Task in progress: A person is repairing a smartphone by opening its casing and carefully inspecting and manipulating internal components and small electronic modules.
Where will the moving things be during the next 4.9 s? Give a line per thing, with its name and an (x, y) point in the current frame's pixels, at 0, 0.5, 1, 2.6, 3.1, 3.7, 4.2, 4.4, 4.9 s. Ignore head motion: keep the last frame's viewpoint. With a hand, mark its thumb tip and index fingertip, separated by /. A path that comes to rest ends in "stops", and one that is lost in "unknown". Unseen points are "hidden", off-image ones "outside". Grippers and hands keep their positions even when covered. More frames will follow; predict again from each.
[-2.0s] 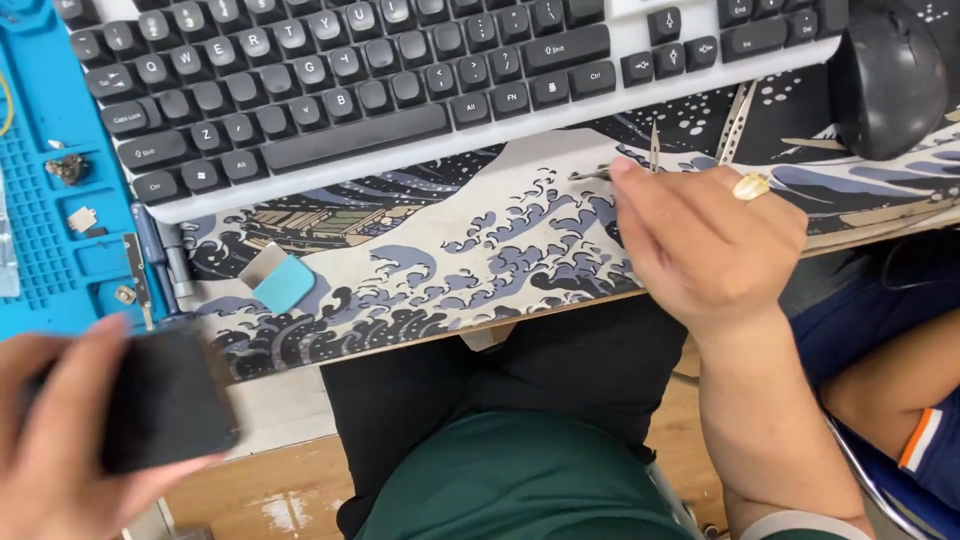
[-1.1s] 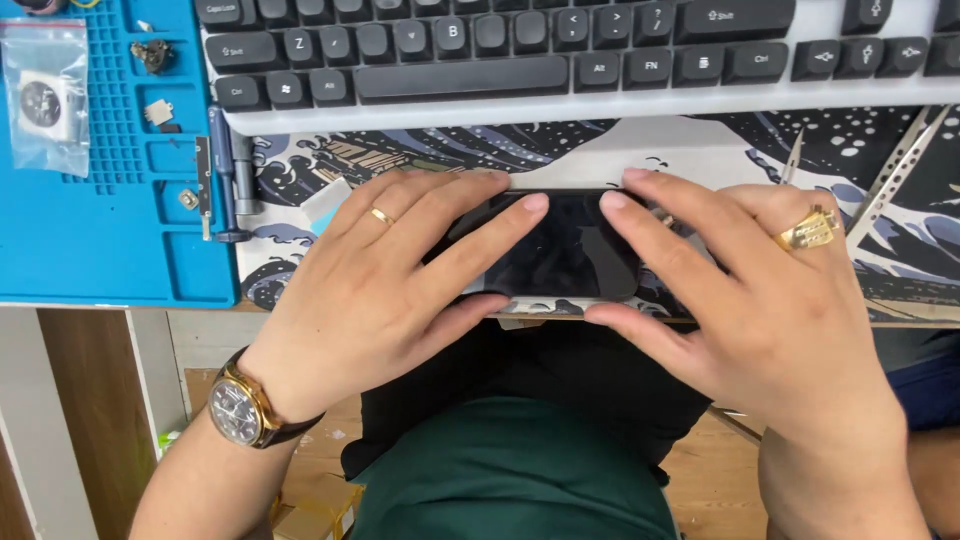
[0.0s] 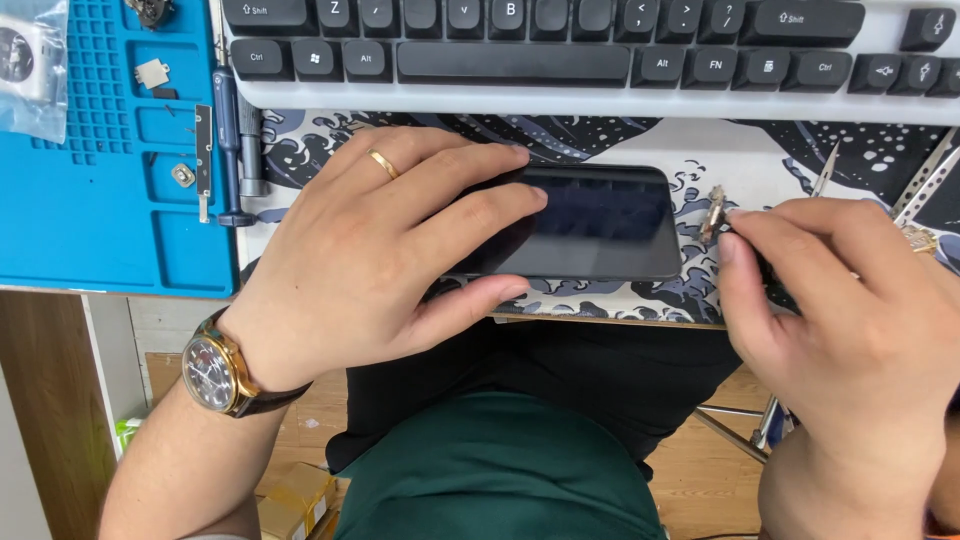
black smartphone: (558, 222) (533, 240) (522, 232) (535, 224) (547, 222) (549, 218) (550, 217) (552, 217) (524, 216)
small camera module with flex cables: (715, 219) (723, 247) (753, 225) (710, 227) stops
left hand: (524, 277)/(528, 197) (475, 218)/(479, 171) (380, 151)/(381, 130) (434, 429)/(418, 256) (434, 423)/(417, 253) (422, 409)/(418, 250) (328, 390)/(427, 248) (314, 375)/(429, 246) (318, 368)/(423, 244)
right hand: (744, 216)/(740, 221) (743, 262)/(739, 255) (763, 235)/(768, 231) (670, 305)/(692, 271) (510, 285)/(531, 234) (559, 296)/(588, 257) (568, 293)/(613, 245) (571, 290)/(617, 247) (764, 254)/(778, 212)

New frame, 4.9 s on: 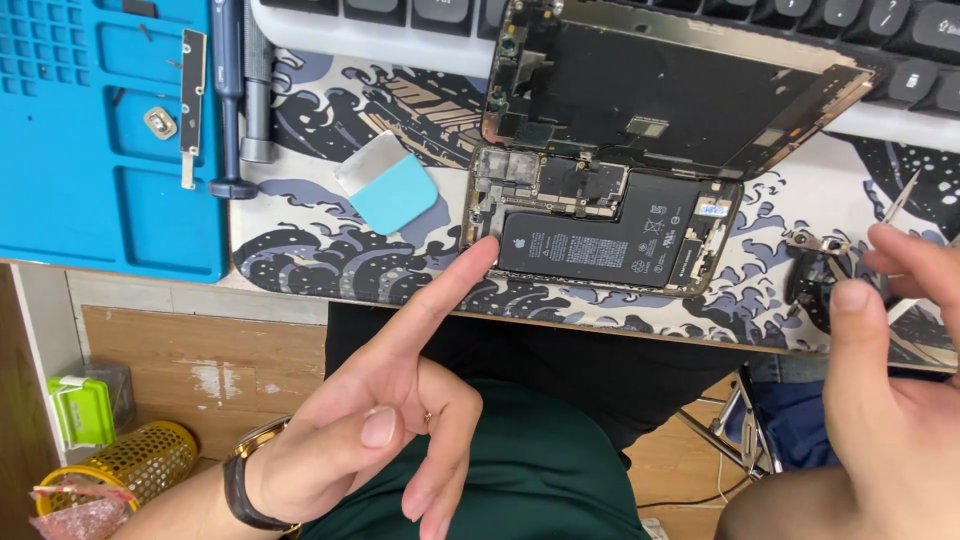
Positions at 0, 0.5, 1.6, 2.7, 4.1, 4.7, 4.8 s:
black smartphone: (603, 216) (591, 228) (591, 228) (606, 209) (566, 223) (566, 221) (563, 216)
small camera module with flex cables: (818, 255) (817, 275) (416, 418) (381, 233) (363, 246) (370, 220) (373, 219)
left hand: (401, 422)/(484, 240) (422, 480)/(487, 302) (394, 420)/(403, 417) (388, 244)/(381, 272) (374, 249)/(376, 274) (375, 232)/(372, 256) (377, 232)/(376, 258)
right hand: (857, 283)/(878, 238) (819, 275)/(840, 283) (514, 381)/(513, 362) (496, 308)/(502, 248) (543, 411)/(487, 256) (538, 408)/(489, 264) (534, 406)/(491, 259)

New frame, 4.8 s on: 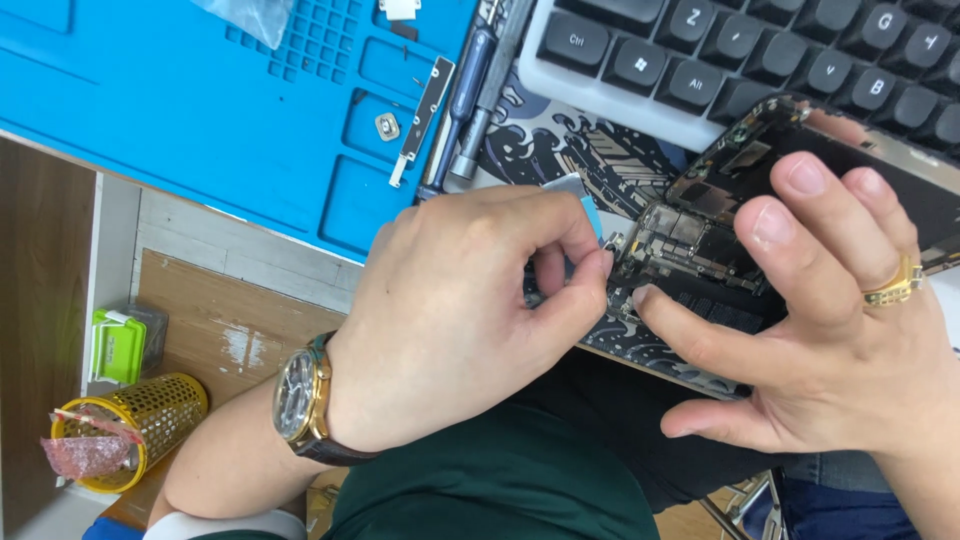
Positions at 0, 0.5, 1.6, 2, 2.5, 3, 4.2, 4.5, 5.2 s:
black smartphone: (732, 278) (750, 281) (754, 292) (768, 295) (770, 292) (772, 298) stops
small camera module with flex cables: (614, 249) (631, 265) (653, 270) (658, 274) (659, 275) (646, 276) (657, 277) (651, 287) (660, 281)
left hand: (586, 257)/(575, 278) (606, 280)/(578, 298) (640, 287)/(622, 297) (646, 286)/(634, 288) (635, 287)/(622, 289) (610, 281)/(600, 285) (622, 285)/(618, 292) (629, 287)/(617, 294) (645, 283)/(630, 296)

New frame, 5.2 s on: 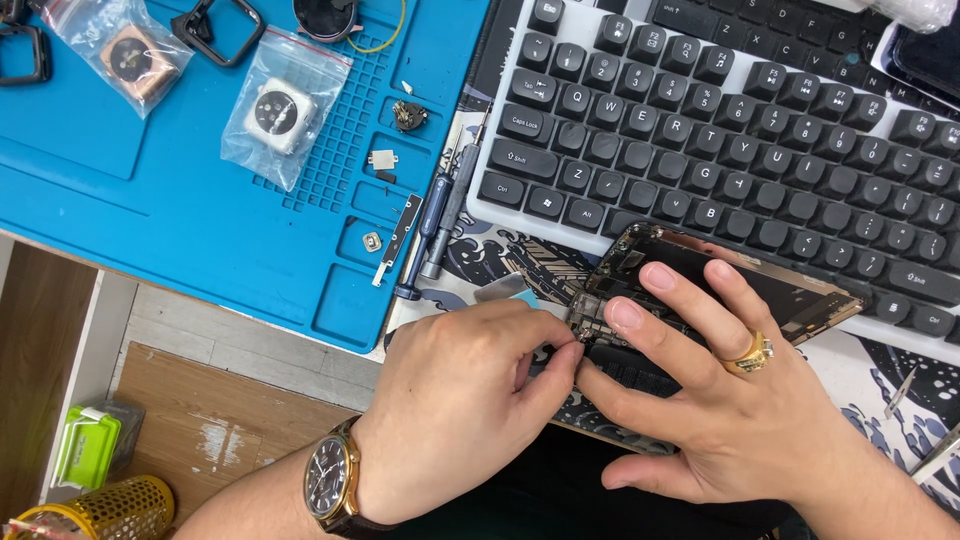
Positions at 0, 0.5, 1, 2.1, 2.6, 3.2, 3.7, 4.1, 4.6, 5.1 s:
black smartphone: (660, 360) (655, 359) (642, 349) (632, 344) (638, 339) (637, 331) (637, 335) (636, 335) (636, 338) (645, 345)
left hand: (567, 350)/(560, 362) (572, 357)/(555, 374) (546, 370)/(550, 341) (554, 383)/(556, 333) (562, 387)/(554, 321) (564, 433)/(566, 316) (558, 463)/(562, 324) (558, 466)/(564, 320) (557, 466)/(563, 320) (559, 457)/(569, 316)
right hand: (607, 492)/(579, 374) (606, 491)/(579, 374) (607, 494)/(580, 367) (596, 467)/(583, 343) (601, 468)/(586, 345) (614, 466)/(587, 351) (618, 477)/(590, 356) stops

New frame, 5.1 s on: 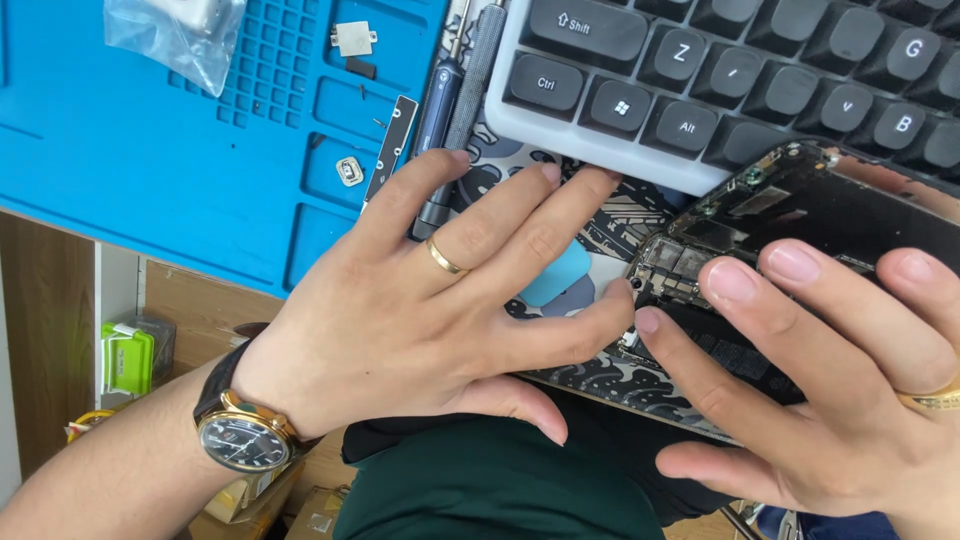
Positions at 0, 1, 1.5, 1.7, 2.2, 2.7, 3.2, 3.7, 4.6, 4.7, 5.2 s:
black smartphone: (735, 327) (730, 313) (721, 312) (724, 307) (728, 305) (723, 305) (737, 316) (737, 316) (744, 328) (739, 328) (736, 329)
small camera module with flex cables: (631, 312) (635, 303) (652, 288) (656, 283) (661, 278) (658, 279) (636, 285) (631, 300) stops
left hand: (591, 456)/(618, 278) (579, 453)/(602, 284) (588, 446)/(594, 274) (584, 434)/(599, 268) (586, 436)/(602, 262) (586, 443)/(598, 265) (581, 462)/(596, 269) (607, 456)/(619, 316) (639, 465)/(677, 294) (632, 461)/(672, 294) (621, 408)/(650, 306)
right hand: (661, 483)/(643, 325) (656, 481)/(626, 354) (671, 471)/(635, 346) (675, 471)/(644, 344) (686, 469)/(656, 328) (677, 471)/(650, 333) (677, 483)/(654, 352) (727, 419)/(732, 365) (708, 387)/(717, 337) (710, 384)/(721, 338) (715, 386)/(739, 341)

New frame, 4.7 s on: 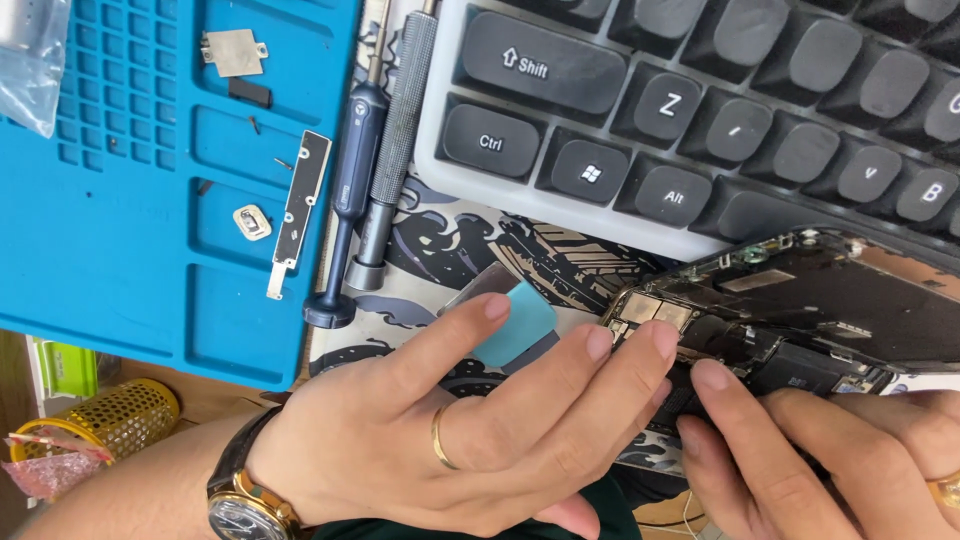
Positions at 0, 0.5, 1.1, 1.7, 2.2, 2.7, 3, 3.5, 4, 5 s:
black smartphone: (735, 372) (730, 369) (729, 371) (721, 372) (726, 370) (728, 373) (728, 376) (715, 371) (712, 372) (723, 373)
left hand: outside/(668, 353) (612, 509)/(642, 366) (610, 493)/(643, 368) (582, 499)/(623, 385) (590, 499)/(624, 380) (607, 460)/(631, 384) (591, 464)/(624, 400) (584, 484)/(618, 388) (585, 442)/(613, 381) (647, 401)/(647, 334)
right hand: (698, 418)/(711, 371) (700, 413)/(727, 368) (699, 413)/(714, 361) (687, 376)/(694, 366) (677, 386)/(703, 362) (685, 418)/(706, 367) (683, 435)/(707, 374) (666, 392)/(670, 364) (643, 401)/(655, 364) (705, 409)/(695, 375)

